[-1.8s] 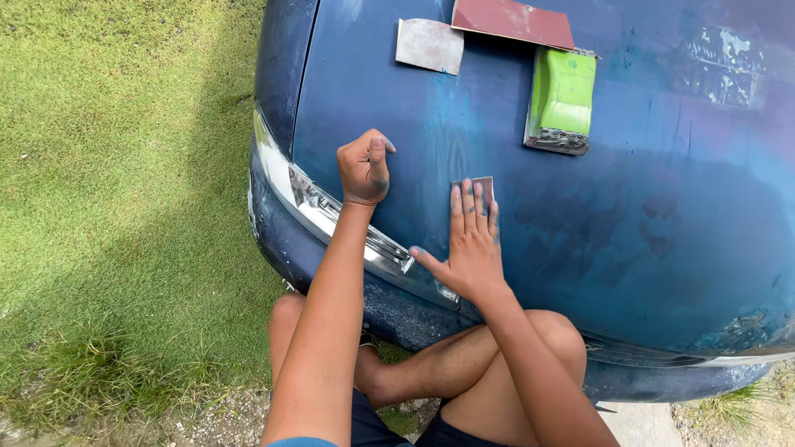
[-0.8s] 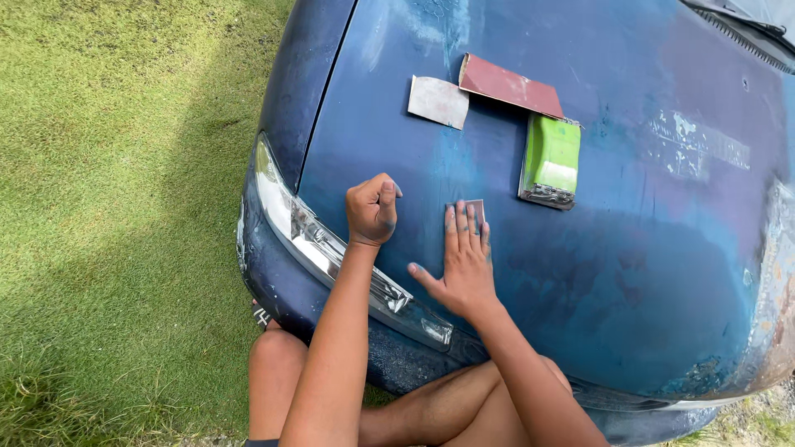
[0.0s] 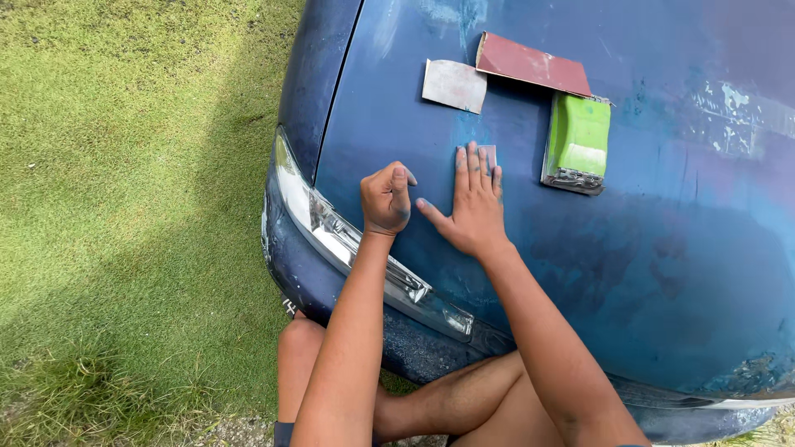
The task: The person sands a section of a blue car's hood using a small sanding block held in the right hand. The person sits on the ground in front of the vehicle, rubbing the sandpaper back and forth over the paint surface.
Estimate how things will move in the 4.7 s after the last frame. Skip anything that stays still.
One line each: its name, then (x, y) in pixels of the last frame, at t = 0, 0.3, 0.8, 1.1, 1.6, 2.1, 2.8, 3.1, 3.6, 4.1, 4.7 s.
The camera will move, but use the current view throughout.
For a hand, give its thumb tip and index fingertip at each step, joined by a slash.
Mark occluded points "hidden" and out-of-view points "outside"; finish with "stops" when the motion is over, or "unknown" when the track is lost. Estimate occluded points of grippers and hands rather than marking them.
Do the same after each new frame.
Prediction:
small reddish-brown sandpaper piece: (477, 171) (485, 248) (486, 244) (498, 218) (502, 211) (494, 232) (507, 271) (508, 273) (500, 274) (523, 246) (530, 226)
left hand: (396, 166)/(414, 187) (398, 165)/(414, 188) (398, 165)/(415, 186) (395, 167)/(414, 187) (397, 168)/(414, 188) (393, 166)/(411, 187) (403, 167)/(416, 185) (410, 162)/(417, 183) (411, 159)/(416, 183) (420, 161)/(416, 184) (418, 160)/(417, 181)
right hand: (415, 205)/(460, 150) (425, 289)/(465, 233) (420, 288)/(466, 229) (426, 257)/(472, 201) (425, 249)/(474, 192) (419, 258)/(469, 212) (459, 287)/(484, 249) (519, 235)/(511, 207) (501, 270)/(506, 237) (527, 238)/(535, 220) (518, 248)/(519, 213)

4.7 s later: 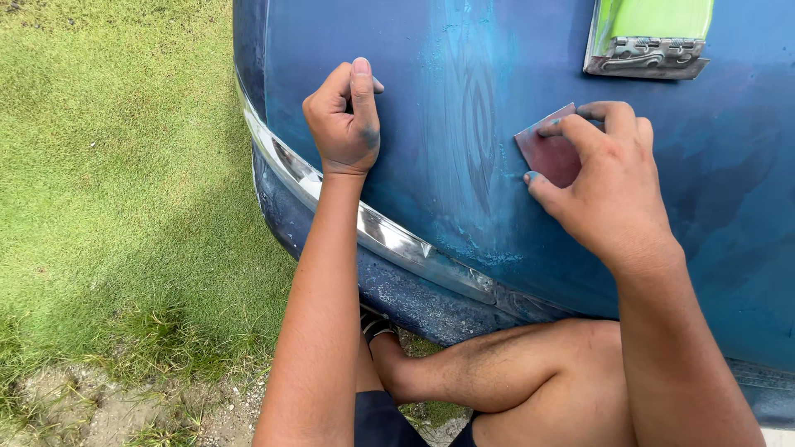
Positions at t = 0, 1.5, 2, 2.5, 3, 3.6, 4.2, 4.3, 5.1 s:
small reddish-brown sandpaper piece: (558, 148) (575, 148) (564, 152) stops
left hand: (360, 66)/(377, 101) (482, 178)/(433, 70) (487, 179)/(439, 80) (483, 181)/(442, 84) (445, 119)/(431, 73) (452, 105)/(421, 65) (461, 105)/(417, 59) (450, 98)/(415, 57) (482, 98)/(419, 28)
right hand: (542, 182)/(542, 129) (555, 165)/(567, 132) (538, 166)/(555, 142) (541, 165)/(560, 141) (543, 167)/(562, 138) stops

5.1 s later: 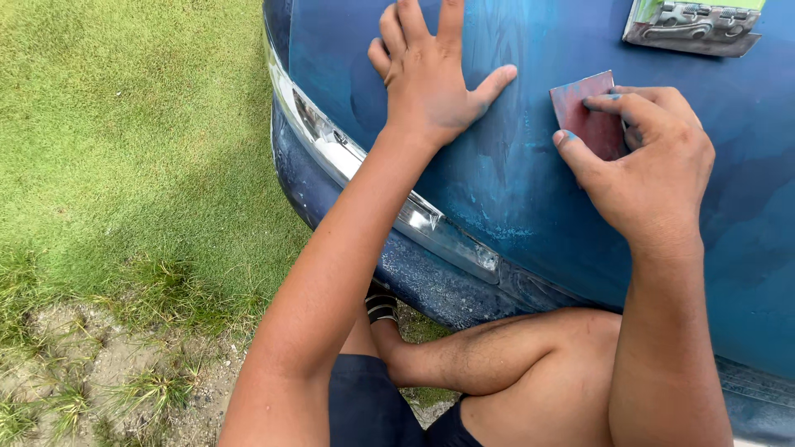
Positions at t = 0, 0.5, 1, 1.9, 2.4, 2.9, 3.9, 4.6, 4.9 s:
small reddish-brown sandpaper piece: (593, 119) (594, 117) (593, 121) (604, 115) (474, 149) (485, 136) (495, 154) (496, 64) (491, 164)
left hand: (513, 66)/outside (527, 84)/outside (524, 45)/outside (477, 227)/(477, 195) (499, 209)/(489, 157) (527, 162)/(490, 105) (557, 217)/(525, 128) (560, 103)/(527, 24) (559, 229)/(519, 133)
right hand: (564, 136)/(591, 105) (566, 133)/(593, 104) (566, 137)/(590, 110) (639, 108)/(632, 94) (469, 160)/(466, 132) (499, 241)/(497, 218) (654, 84)/(640, 100) (684, 78)/(653, 91) (703, 79)/(666, 94)

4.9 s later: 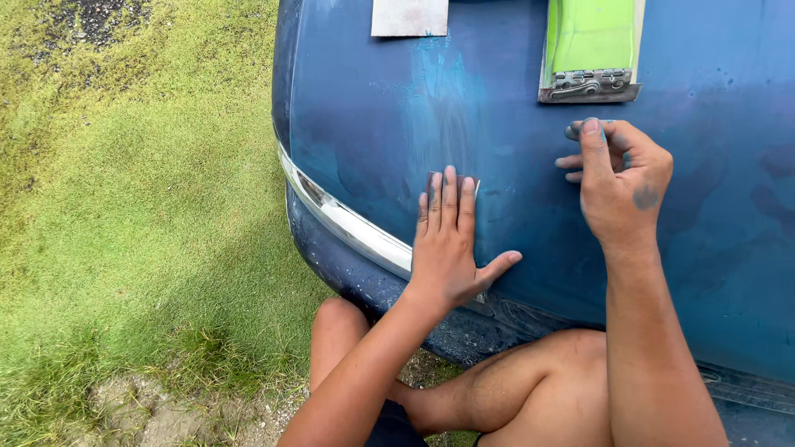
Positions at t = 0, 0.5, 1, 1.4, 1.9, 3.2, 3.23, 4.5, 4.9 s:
small reddish-brown sandpaper piece: (451, 206) (454, 176) (455, 142) (453, 203) (453, 173) (458, 190) (457, 186) (449, 165) (451, 163)
left hand: (520, 253)/(469, 179) (522, 230)/(472, 151) (524, 191)/(473, 114) (515, 263)/(472, 175) (522, 225)/(474, 145) (529, 240)/(478, 164) (527, 225)/(476, 149) (518, 214)/(466, 135) (529, 217)/(470, 138)
right hand: (591, 121)/(573, 134) (590, 119)/(566, 123) (592, 119)/(565, 127) (596, 119)/(566, 131) (607, 117)/(566, 128) (617, 115)/(577, 127) (616, 116)/(576, 128) (609, 116)/(583, 142) (600, 123)/(579, 131)

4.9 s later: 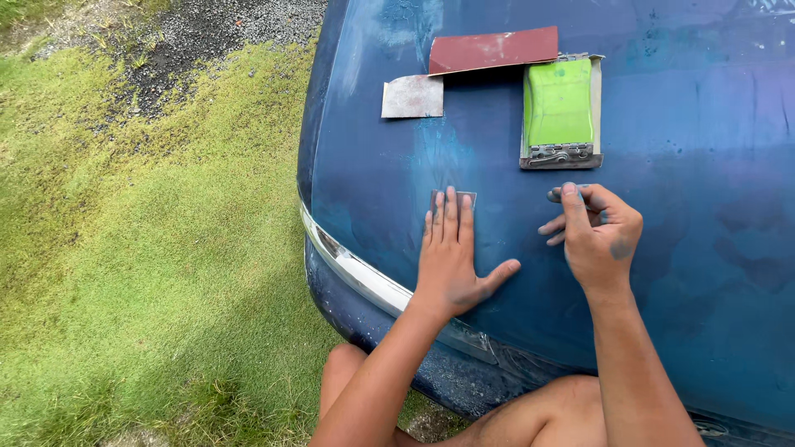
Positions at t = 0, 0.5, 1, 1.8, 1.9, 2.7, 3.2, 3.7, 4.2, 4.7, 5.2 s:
small reddish-brown sandpaper piece: (451, 220) (449, 239) (459, 249) (452, 208) (457, 259) (456, 223) (453, 229) (458, 232) (463, 237) stops
left hand: (520, 266)/(467, 198) (513, 290)/(466, 217) (524, 304)/(475, 228) (524, 262)/(469, 192) (525, 315)/(473, 238) (523, 267)/(472, 203) (520, 276)/(469, 210) (530, 296)/(474, 214) (533, 297)/(477, 218) (529, 301)/(479, 222) (532, 291)/(478, 215)
right hand: (571, 186)/(555, 193) (571, 183)/(557, 193) (551, 187)/(539, 202) (558, 187)/(545, 199) (558, 186)/(545, 199) (521, 187)/(512, 206) (528, 194)/(515, 209) (563, 185)/(535, 194) (588, 182)/(555, 195) (592, 182)/(559, 195) (584, 184)/(552, 197)

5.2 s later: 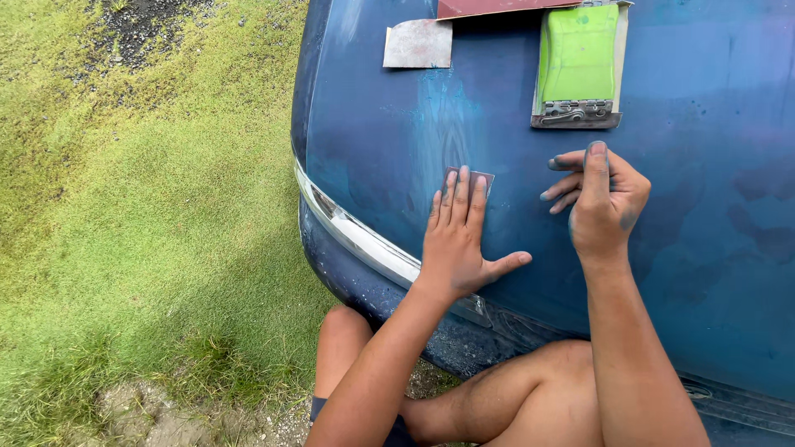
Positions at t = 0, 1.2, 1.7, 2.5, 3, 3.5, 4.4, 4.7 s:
small reddish-brown sandpaper piece: (463, 201) (454, 170) (443, 158) (449, 261) (454, 266) (453, 267) (472, 269) (469, 221)
left hand: (532, 259)/(481, 178) (529, 219)/(466, 149) (517, 197)/(456, 135) (512, 308)/(462, 244) (520, 324)/(468, 250) (518, 320)/(468, 250) (541, 332)/(487, 252) (545, 269)/(484, 195)
right hand: (598, 147)/(562, 161) (607, 156)/(563, 168) (606, 154)/(562, 170) (605, 151)/(560, 169) (606, 151)/(562, 169) (615, 147)/(569, 166) (603, 144)/(564, 164) (602, 149)/(564, 168)

